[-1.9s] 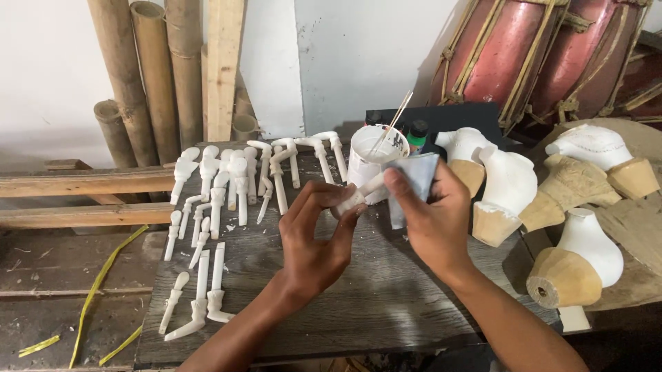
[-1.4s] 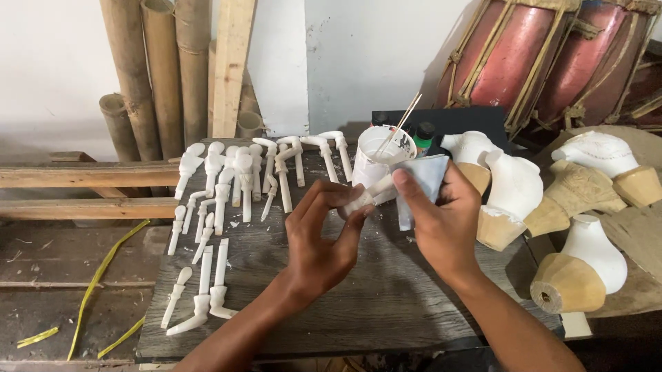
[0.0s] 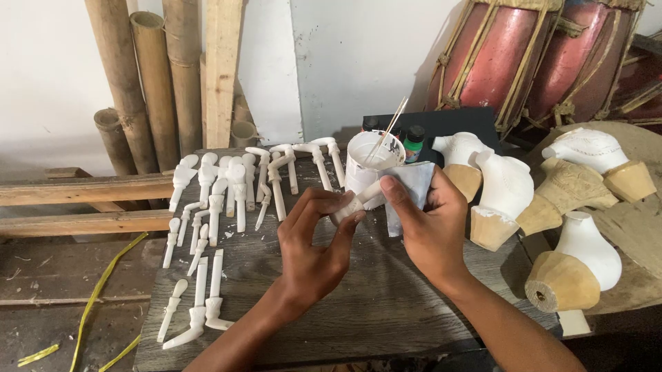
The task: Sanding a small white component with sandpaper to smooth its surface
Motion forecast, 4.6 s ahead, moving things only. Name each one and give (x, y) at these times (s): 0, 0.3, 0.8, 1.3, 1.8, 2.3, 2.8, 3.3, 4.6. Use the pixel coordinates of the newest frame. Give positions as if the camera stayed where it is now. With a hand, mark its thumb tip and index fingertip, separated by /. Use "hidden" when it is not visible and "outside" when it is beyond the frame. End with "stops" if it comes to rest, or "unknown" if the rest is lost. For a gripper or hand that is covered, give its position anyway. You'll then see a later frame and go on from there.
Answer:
folded gray sandpaper: (412, 187) (405, 189) (404, 191) (394, 196) (417, 182) (406, 188) (388, 196) (417, 180) (409, 182)
right hand: (380, 177)/(398, 193) (377, 185)/(394, 201) (374, 180)/(392, 196) (365, 195)/(382, 205) (389, 175)/(397, 186) (374, 188)/(387, 196) (363, 197)/(376, 201) (391, 172)/(393, 186) (380, 177)/(387, 197)

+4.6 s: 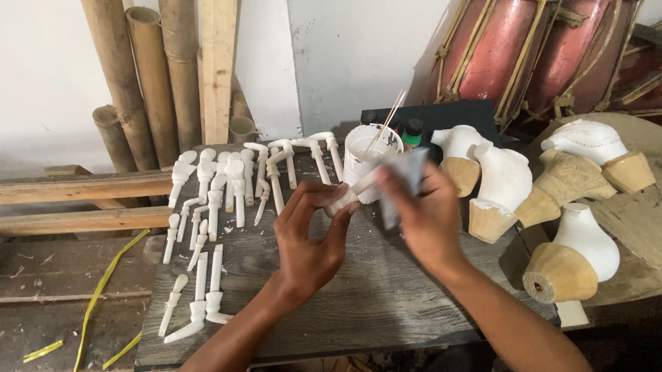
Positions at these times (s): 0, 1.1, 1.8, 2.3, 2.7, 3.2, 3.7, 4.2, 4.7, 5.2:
folded gray sandpaper: (405, 176) (394, 180) (427, 172) (404, 176) (389, 187) (431, 166) (397, 181) (426, 167) (415, 169) (396, 184)
right hand: (376, 171)/(384, 191) (365, 183)/(374, 191) (394, 161)/(403, 158) (373, 177)/(386, 177) (356, 189)/(372, 194) (398, 158)/(408, 171) (363, 180)/(380, 191) (389, 157)/(401, 174) (380, 161)/(393, 174) (360, 181)/(376, 188)

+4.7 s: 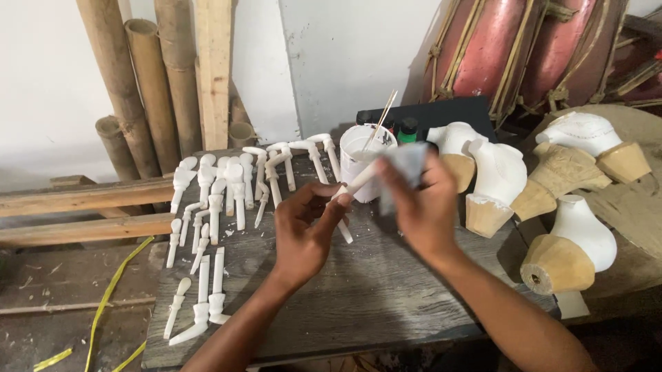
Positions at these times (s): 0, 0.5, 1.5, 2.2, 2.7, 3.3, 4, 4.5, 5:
folded gray sandpaper: (404, 168) (386, 183) (391, 180) (401, 174) (412, 170) (387, 182) (392, 187) (413, 168) (380, 189)
left hand: (347, 199)/(347, 195) (344, 199)/(345, 196) (343, 202)/(346, 198) (338, 194)/(348, 197) (357, 210)/(356, 174) (347, 198)/(342, 191) stops
right hand: (370, 162)/(384, 174) (352, 181)/(368, 188) (358, 177)/(373, 184) (368, 175)/(377, 165) (386, 163)/(397, 169) (356, 183)/(374, 190) (361, 184)/(377, 192) (382, 160)/(394, 174) (354, 188)/(369, 195)

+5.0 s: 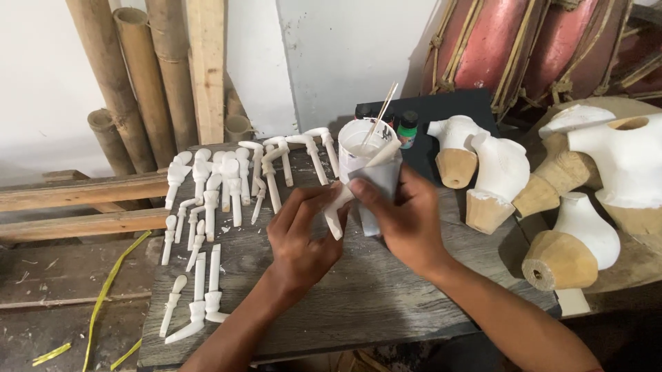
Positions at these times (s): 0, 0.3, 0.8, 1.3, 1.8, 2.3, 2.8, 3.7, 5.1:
small white carved puppet arm: (346, 192) (350, 193) (350, 190) (349, 186) (344, 189) (347, 185) (344, 185) (348, 184) (340, 178)
folded gray sandpaper: (380, 185) (392, 174) (394, 172) (404, 161) (377, 181) (402, 166) (385, 174) (411, 163) (395, 162)
left hand: (343, 197)/(339, 189) (344, 197)/(343, 190) (343, 198)/(340, 191) (346, 195)/(340, 188) (344, 195)/(336, 185) (344, 195)/(337, 187) (342, 192)/(333, 185) (347, 194)/(333, 187) (340, 191)/(327, 179)
right hand: (353, 184)/(369, 191) (355, 171)/(368, 176) (366, 167)/(376, 179) (379, 154)/(388, 165) (350, 183)/(361, 190) (375, 160)/(379, 169) (355, 173)/(365, 184) (387, 152)/(396, 162) (368, 158)/(377, 172)

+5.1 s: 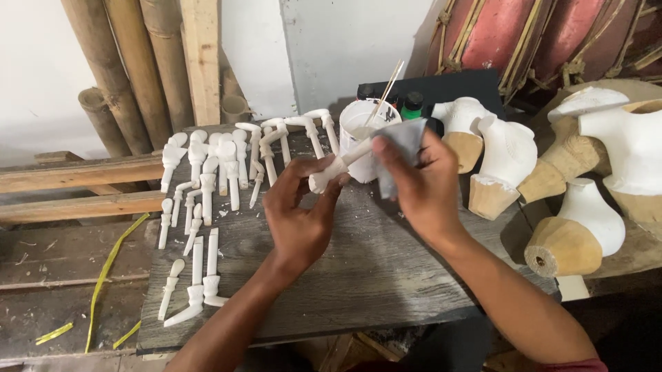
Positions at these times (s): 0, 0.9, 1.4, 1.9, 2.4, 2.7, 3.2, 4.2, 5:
folded gray sandpaper: (402, 146) (393, 148) (375, 156) (407, 140) (387, 154) (377, 161) (410, 144) (397, 152) (374, 163)
left hand: (344, 175)/(329, 163) (343, 175)/(327, 163) (339, 174)/(324, 161) (342, 173)/(332, 161) (342, 176)/(334, 163) (339, 174)/(340, 166) (336, 168)/(344, 176) stops
right hand: (374, 141)/(383, 156) (352, 157)/(368, 168) (351, 160)/(371, 174) (378, 134)/(385, 146) (351, 154)/(366, 160) (335, 164)/(353, 169) (377, 137)/(389, 150) (365, 149)/(385, 158) (349, 164)/(367, 170)

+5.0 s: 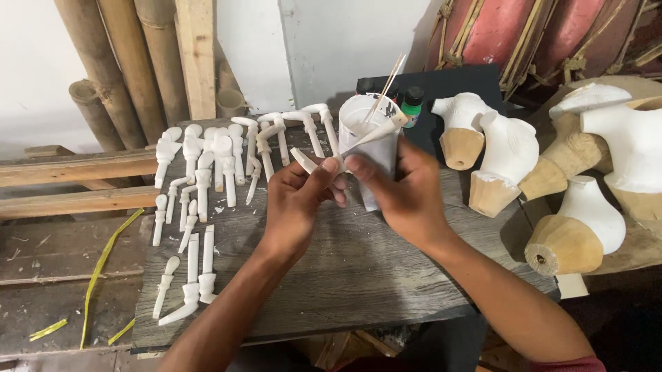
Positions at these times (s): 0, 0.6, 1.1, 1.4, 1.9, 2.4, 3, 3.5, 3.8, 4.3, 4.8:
small white carved puppet arm: (341, 159) (347, 162) (344, 156) (353, 156) (353, 164) (354, 166) (345, 157) stops
folded gray sandpaper: (376, 159) (399, 148) (440, 129) (426, 134) (395, 161) (395, 161) (408, 141) (383, 147) (394, 144) (398, 140) (391, 147)
left hand: (334, 161)/(342, 170) (339, 166)/(345, 167) (343, 166)/(338, 153) (366, 188)/(344, 151) (354, 169)/(356, 161) (351, 170)/(352, 163) (339, 168)/(340, 145) (350, 172)/(333, 157) (354, 173)/(334, 162) (351, 172)/(336, 164) (348, 170)/(333, 161)
right hand: (351, 161)/(369, 167) (361, 148)/(377, 159) (419, 117)/(413, 131) (401, 124)/(411, 125) (357, 150)/(381, 163) (360, 151)/(388, 168) (376, 130)/(390, 136) (355, 146)/(373, 148) (364, 142)/(379, 152) (366, 135)/(385, 157) (351, 142)/(369, 161)

